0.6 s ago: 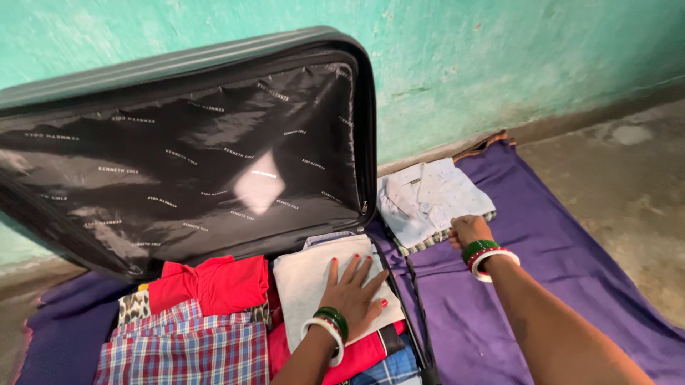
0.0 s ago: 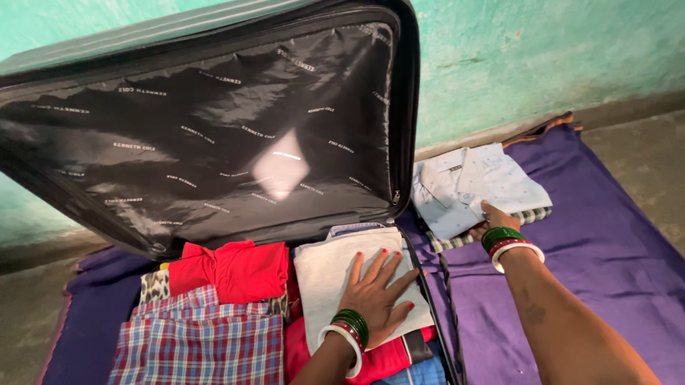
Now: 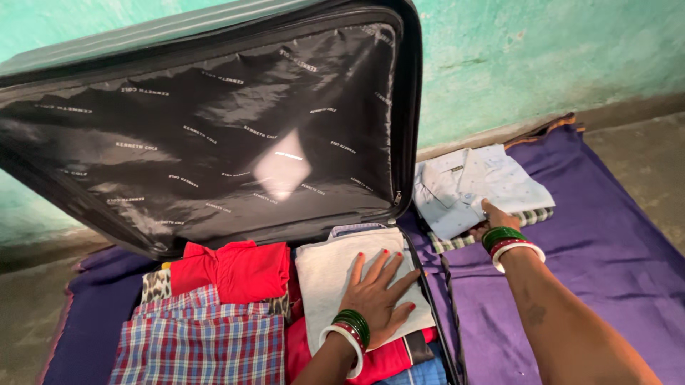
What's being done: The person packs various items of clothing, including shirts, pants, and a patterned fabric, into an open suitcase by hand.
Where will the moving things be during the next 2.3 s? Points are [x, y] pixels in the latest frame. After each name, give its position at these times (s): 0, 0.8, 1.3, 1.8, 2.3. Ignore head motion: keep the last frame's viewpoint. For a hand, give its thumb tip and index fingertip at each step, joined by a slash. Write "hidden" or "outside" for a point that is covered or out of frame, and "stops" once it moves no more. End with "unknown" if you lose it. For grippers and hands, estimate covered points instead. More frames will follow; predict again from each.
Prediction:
light blue folded shirt: [478, 188] [516, 133] [323, 233] [282, 279] [185, 288]
left hand: [413, 305]/[418, 268] [416, 305]/[413, 259] [190, 266]/[261, 225] outside/[133, 236] [137, 259]/[185, 238]
right hand: [484, 202]/[485, 210] [561, 89]/[573, 76] [419, 156]/[407, 144] [363, 237]/[363, 240] outside/[139, 316]

